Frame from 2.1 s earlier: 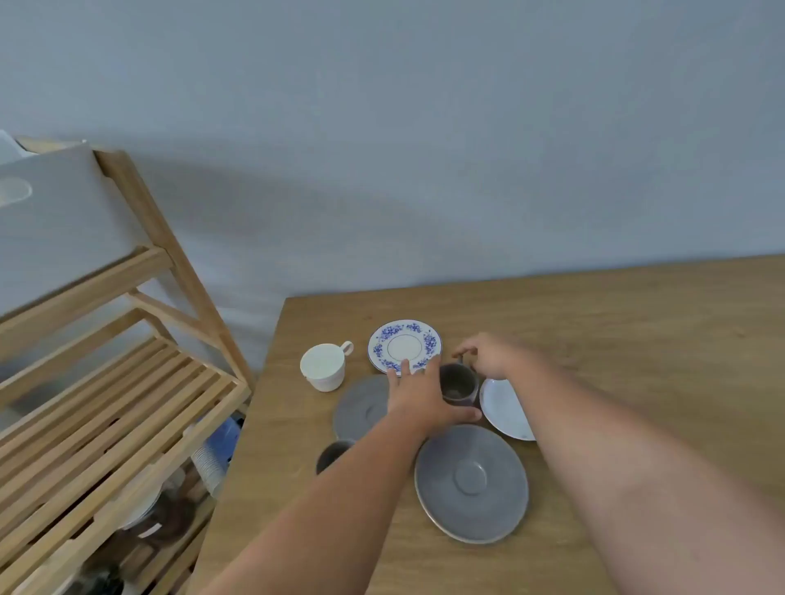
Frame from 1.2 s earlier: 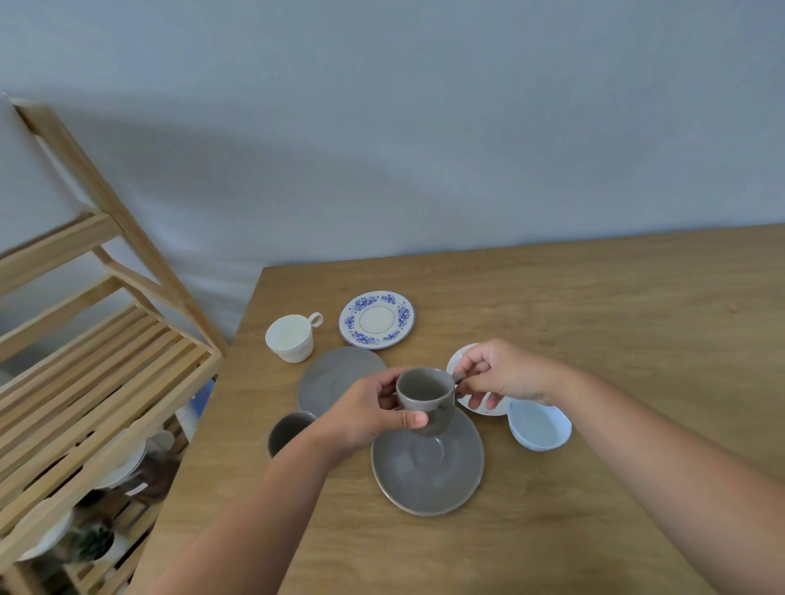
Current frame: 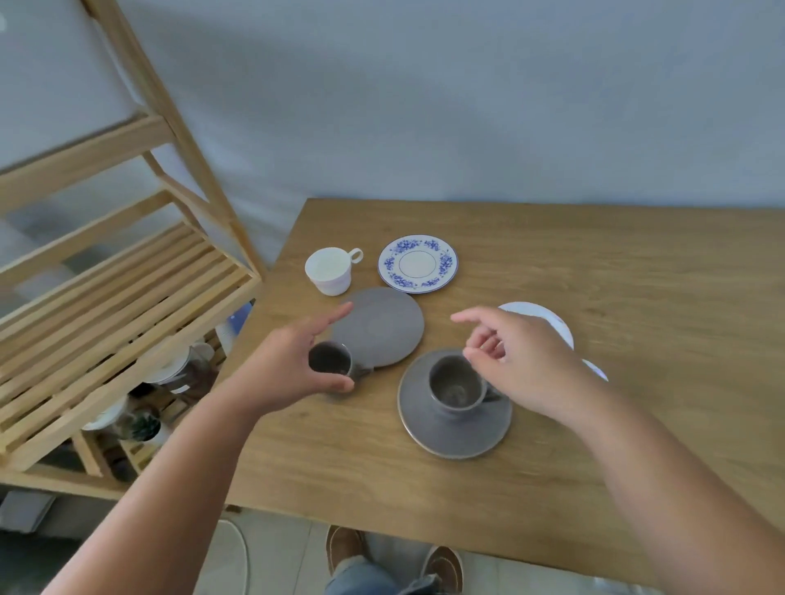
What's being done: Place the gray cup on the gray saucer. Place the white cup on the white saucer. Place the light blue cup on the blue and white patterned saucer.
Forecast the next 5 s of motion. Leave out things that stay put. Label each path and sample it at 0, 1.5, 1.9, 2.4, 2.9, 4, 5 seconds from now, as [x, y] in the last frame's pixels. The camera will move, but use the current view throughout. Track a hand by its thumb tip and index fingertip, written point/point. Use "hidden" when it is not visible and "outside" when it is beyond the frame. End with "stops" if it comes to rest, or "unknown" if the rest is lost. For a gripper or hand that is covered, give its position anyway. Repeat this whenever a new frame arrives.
gray cup: [331, 364] [374, 307] stops
white cup: [329, 270] [329, 270] [329, 270] [332, 259] [435, 250] [539, 306] [539, 306]
light blue cup: [595, 371] [595, 371] [595, 371] [595, 371] [595, 371] [595, 371] [549, 328]
left hand: [354, 386]/[352, 300] [355, 334]/[368, 286] [332, 298]/[324, 253] [337, 277]/[324, 247] [428, 264]/[432, 239] [525, 340]/[530, 277] [535, 342]/[534, 316]
right hand: [467, 351]/[448, 318] [400, 314]/[398, 307] [414, 279]/[398, 257] [361, 254]/[361, 244] [471, 257]/[473, 252] [592, 346]/[594, 325] [562, 348]/[559, 326]

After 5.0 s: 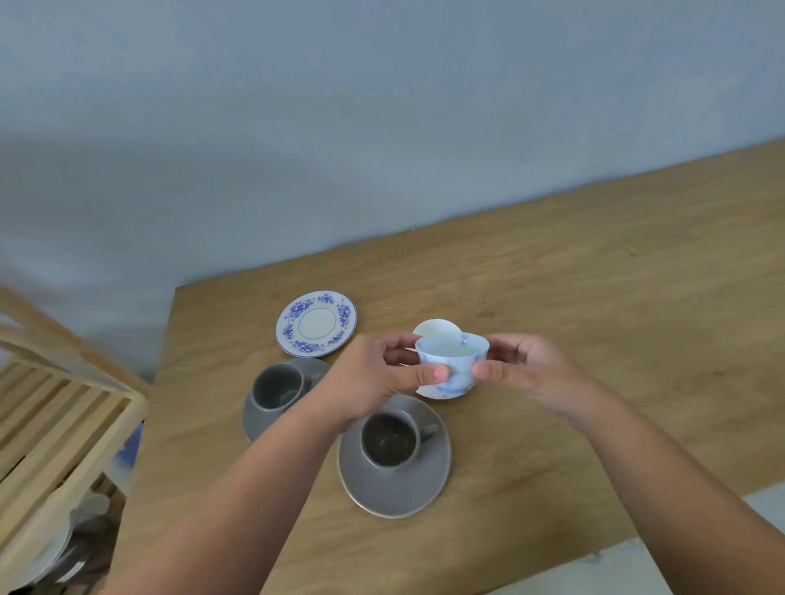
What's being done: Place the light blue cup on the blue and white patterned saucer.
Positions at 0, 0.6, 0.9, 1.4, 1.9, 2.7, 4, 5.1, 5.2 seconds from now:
light blue cup: [451, 361] [307, 293] [312, 309] [317, 312] [312, 308] [107, 390] outside outside outside
blue and white patterned saucer: [316, 324] [316, 324] [316, 324] [316, 324] [310, 326] [118, 413] outside outside outside
left hand: [444, 378]/[436, 351] [303, 317]/[301, 294] [307, 333]/[303, 308] [307, 335]/[292, 298] [280, 334]/[282, 320] [62, 452]/[66, 430] outside outside outside
right hand: [468, 376]/[459, 353] [321, 311]/[314, 287] [323, 328]/[317, 300] [344, 315]/[334, 292] [348, 313]/[340, 308] [170, 363]/[158, 364] outside outside outside

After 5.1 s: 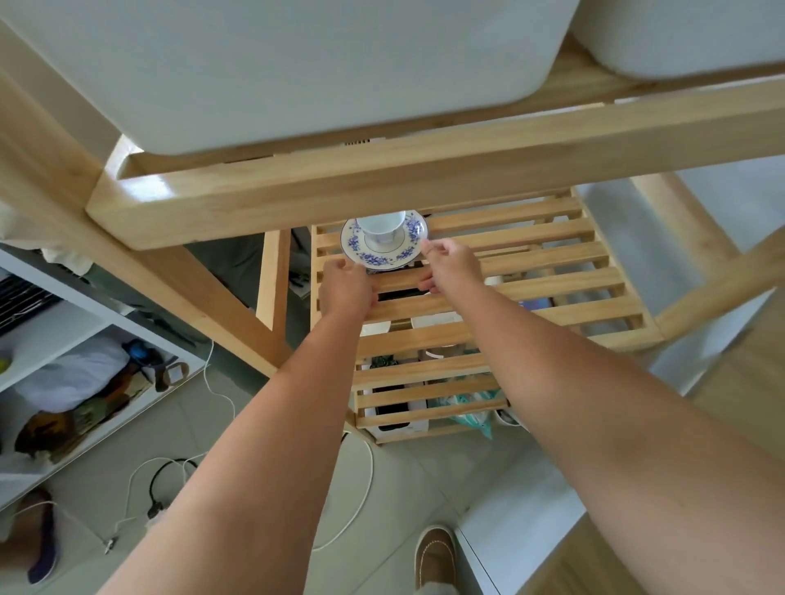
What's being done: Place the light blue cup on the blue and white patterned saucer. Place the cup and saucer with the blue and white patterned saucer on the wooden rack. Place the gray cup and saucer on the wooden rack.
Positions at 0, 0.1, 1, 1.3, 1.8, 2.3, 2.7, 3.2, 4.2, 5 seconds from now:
gray cup: outside outside outside outside outside [665, 446] [514, 347] [402, 316] [388, 306] [388, 306]
small gray saucer: outside outside outside outside outside [631, 459] [504, 368] [403, 337] [388, 322] [388, 322]
left hand: [354, 266]/[344, 260] [375, 282]/[362, 265] outside outside outside [601, 498]/[578, 438] [472, 403]/[456, 361] [375, 368]/[357, 340] [474, 447]/[479, 419] outside
right hand: [422, 243]/[424, 249] [430, 270]/[422, 267] outside outside outside [765, 533]/[751, 498] [583, 389]/[573, 364] [459, 337]/[449, 323] [528, 395]/[515, 381] unknown

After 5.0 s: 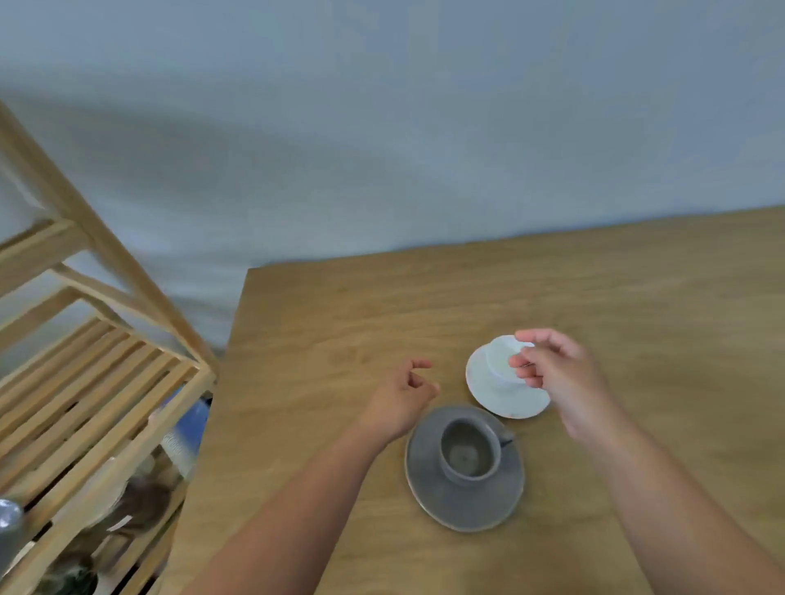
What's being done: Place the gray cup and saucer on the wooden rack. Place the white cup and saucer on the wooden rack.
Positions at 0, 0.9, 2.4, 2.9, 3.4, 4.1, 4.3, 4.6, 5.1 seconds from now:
white cup: [507, 359] [475, 345] [60, 425] [28, 402] [22, 393] [9, 389] stops
white saucer: [505, 384] [471, 367] [98, 430] [63, 407] [48, 398] [35, 399] stops
left hand: [436, 386]/[435, 368] [439, 375]/[435, 348] [68, 467]/[69, 445] [31, 446]/[39, 429] [16, 435]/outside [81, 421]/[76, 415] [130, 426]/[140, 407] [242, 415]/[252, 406] [422, 463]/[416, 436]
right hand: [528, 353]/[514, 340] [515, 371]/[510, 357] [132, 401]/[115, 406] [102, 385]/[96, 382] [82, 371]/[83, 370] [93, 395]/[78, 386] [144, 385]/[132, 386] [331, 349]/[322, 344] [511, 416]/[498, 418]

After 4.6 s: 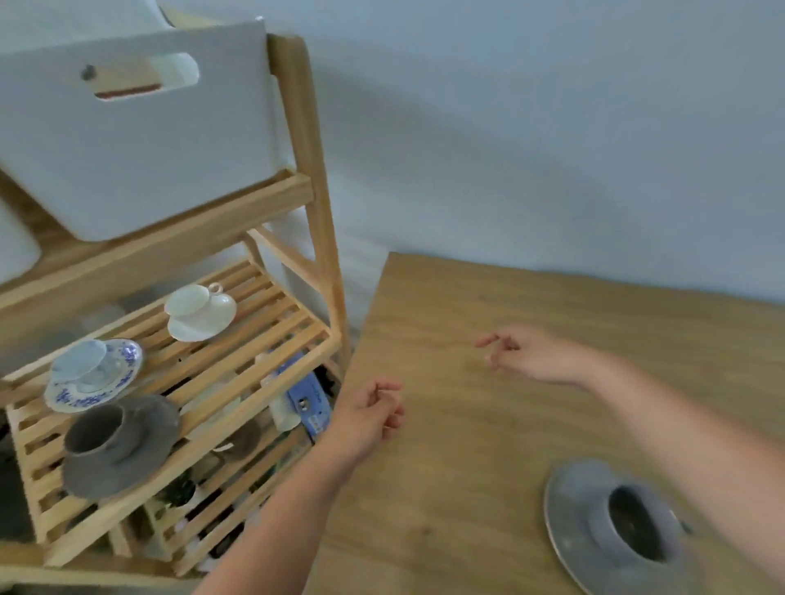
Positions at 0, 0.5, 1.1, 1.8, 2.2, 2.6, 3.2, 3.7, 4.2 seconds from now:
gray cup: [634, 525] [635, 525] [593, 511] [378, 428] [275, 373] [226, 354] [220, 346] stops
large gray saucer: [617, 535] [619, 543] [577, 536] [377, 454] [282, 397] [236, 373] [230, 366] stops
left hand: [391, 399]/[401, 393] [570, 515]/[562, 482] [528, 501]/[519, 472] [323, 440]/[315, 413] [227, 397]/[223, 378] [182, 382]/[185, 369] [190, 374]/[190, 364] [198, 380]/[194, 373] [198, 389]/[190, 373]
right hand: [488, 360]/[476, 352] [681, 500]/[660, 495] [627, 505]/[607, 493] [420, 417]/[414, 391] [322, 359]/[317, 341] [269, 338]/[268, 326] [264, 334]/[265, 321] [271, 336]/[268, 318] [276, 341]/[267, 318]

